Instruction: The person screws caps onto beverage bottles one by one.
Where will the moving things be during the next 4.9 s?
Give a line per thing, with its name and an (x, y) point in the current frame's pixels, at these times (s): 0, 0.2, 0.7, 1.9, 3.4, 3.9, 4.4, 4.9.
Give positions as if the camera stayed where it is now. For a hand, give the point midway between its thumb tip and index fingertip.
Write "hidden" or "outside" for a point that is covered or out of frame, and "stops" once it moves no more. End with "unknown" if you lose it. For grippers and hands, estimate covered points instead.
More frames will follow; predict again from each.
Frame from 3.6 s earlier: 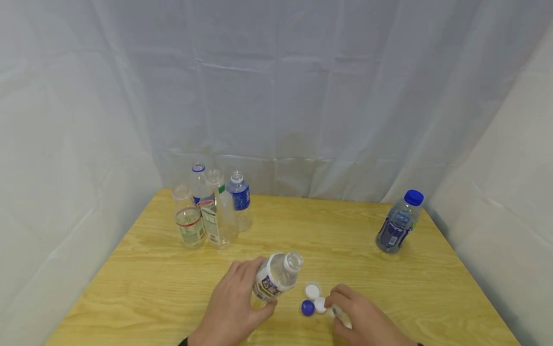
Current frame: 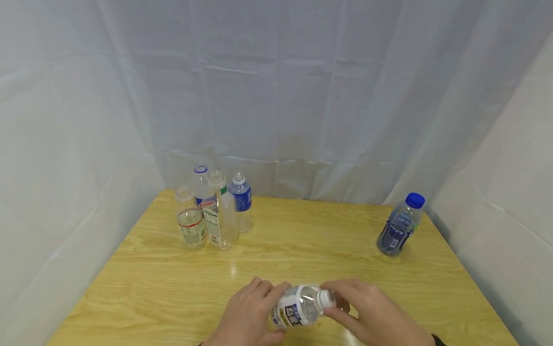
small white bottle cap: (327, 299) (327, 301) (327, 300) (330, 294) (330, 296) (332, 296) (334, 308) (331, 303)

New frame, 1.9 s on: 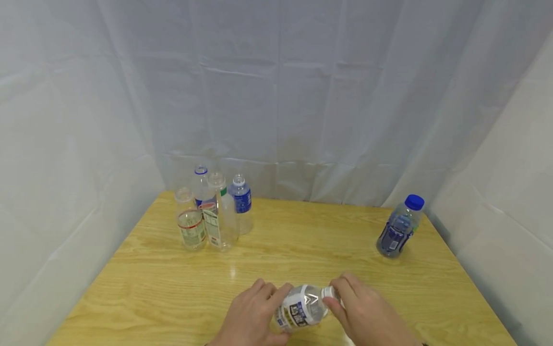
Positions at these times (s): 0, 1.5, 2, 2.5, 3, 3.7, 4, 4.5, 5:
clear bottle with white and purple label: (296, 309) (296, 308) (297, 308) (297, 314) (296, 312) (294, 308) (295, 307) (318, 282) (361, 242)
small white bottle cap: (329, 295) (330, 297) (333, 298) (334, 310) (332, 305) (329, 299) (329, 299) (353, 264) (383, 223)
left hand: (284, 305) (284, 302) (286, 303) (288, 309) (289, 309) (285, 304) (286, 300) (285, 293) (277, 298)
right hand: (316, 291) (316, 294) (316, 292) (320, 305) (316, 301) (313, 295) (314, 293) (337, 261) (367, 220)

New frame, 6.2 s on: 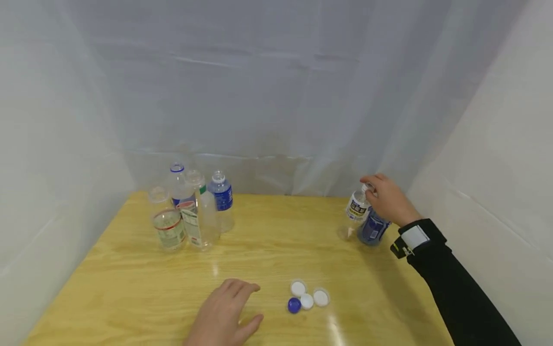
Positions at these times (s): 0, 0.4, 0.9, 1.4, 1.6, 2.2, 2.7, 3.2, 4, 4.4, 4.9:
left hand: (255, 299) (255, 298) (254, 299) (254, 299) (254, 300) (255, 300) (256, 301) (256, 298) (237, 282) (196, 259) (154, 232)
right hand: (352, 185) (352, 185) (349, 185) (349, 185) (346, 189) (332, 221) (320, 252) (307, 280) (302, 292) stops

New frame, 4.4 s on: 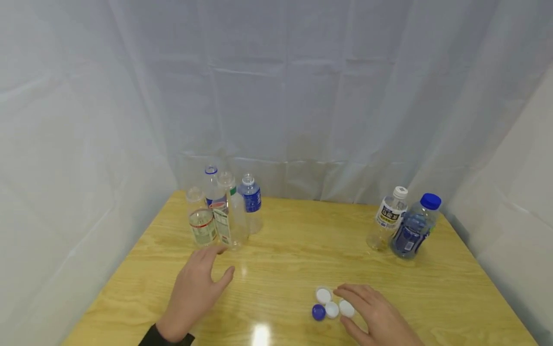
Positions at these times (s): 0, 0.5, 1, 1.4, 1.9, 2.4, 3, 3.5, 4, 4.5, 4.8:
wide-mouth clear bottle with red-striped pale green label: (202, 223) (202, 223) (202, 222) (201, 221) (199, 223) (197, 225) (204, 233) (222, 242) (240, 261) (254, 277) (260, 283)
left hand: (224, 256) (189, 228) (192, 218) (194, 216) (193, 218) (191, 220) (199, 228) (219, 236) (237, 253) (250, 271) (255, 278)
right hand: (327, 299) (328, 301) (330, 304) (330, 307) (331, 308) (332, 307) (329, 307) (331, 305) (333, 300) (336, 297) (338, 296)

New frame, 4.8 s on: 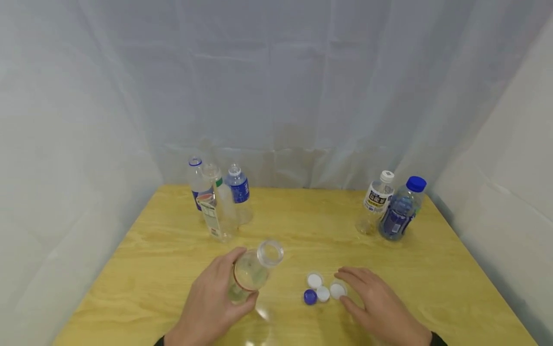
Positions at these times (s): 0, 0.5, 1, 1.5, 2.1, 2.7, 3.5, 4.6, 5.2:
wide-mouth clear bottle with red-striped pale green label: (250, 275) (253, 279) (255, 282) (256, 284) (261, 287) (264, 290) (269, 295) (273, 302) (274, 303)
wide translucent white bottle cap: (338, 290) (337, 289) (336, 291) (338, 295) (335, 291) (327, 279) (328, 273) (311, 290) (313, 290)
left hand: (245, 270) (248, 274) (250, 278) (251, 281) (255, 284) (258, 287) (262, 290) (268, 296) (269, 297)
right hand: (328, 282) (326, 284) (325, 288) (326, 291) (320, 288) (312, 279) (320, 278) (299, 289) (300, 290)

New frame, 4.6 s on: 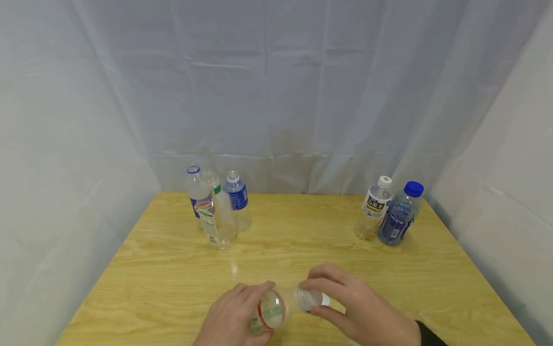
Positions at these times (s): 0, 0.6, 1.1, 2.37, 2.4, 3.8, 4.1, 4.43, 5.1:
wide-mouth clear bottle with red-striped pale green label: (272, 309) (273, 311) (279, 313) (278, 314) (278, 315) (282, 317) (284, 310) (288, 307) (353, 257)
wide translucent white bottle cap: (310, 297) (312, 297) (318, 299) (315, 302) (316, 303) (321, 304) (320, 294) (326, 285) (384, 233)
left hand: (267, 304) (268, 305) (274, 307) (273, 309) (272, 309) (278, 310) (280, 304) (280, 299) (278, 299)
right hand: (298, 296) (300, 297) (307, 298) (302, 302) (302, 302) (308, 301) (309, 290) (313, 280) (365, 230)

